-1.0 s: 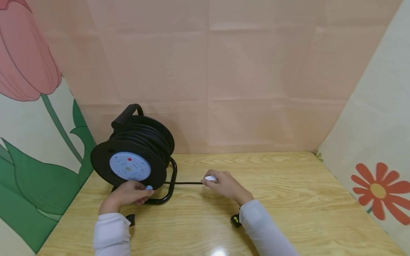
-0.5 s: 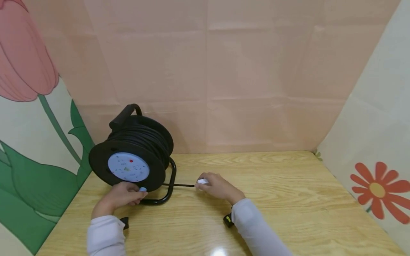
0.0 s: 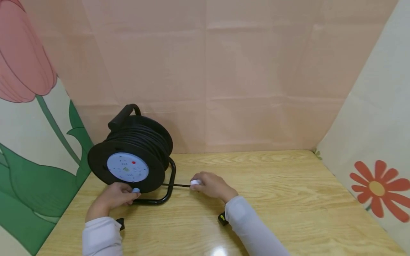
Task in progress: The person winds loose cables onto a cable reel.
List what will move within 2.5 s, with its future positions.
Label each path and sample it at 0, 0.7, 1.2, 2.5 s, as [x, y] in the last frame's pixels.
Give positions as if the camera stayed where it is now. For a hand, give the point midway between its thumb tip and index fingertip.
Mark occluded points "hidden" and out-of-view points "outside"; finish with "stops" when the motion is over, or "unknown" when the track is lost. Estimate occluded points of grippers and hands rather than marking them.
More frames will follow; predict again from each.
white plug on black cable: [195, 184] [186, 185] [179, 185] [162, 187]
left hand: [147, 196] [135, 195] [128, 193] unknown
right hand: [201, 185] [194, 184] [191, 182] unknown

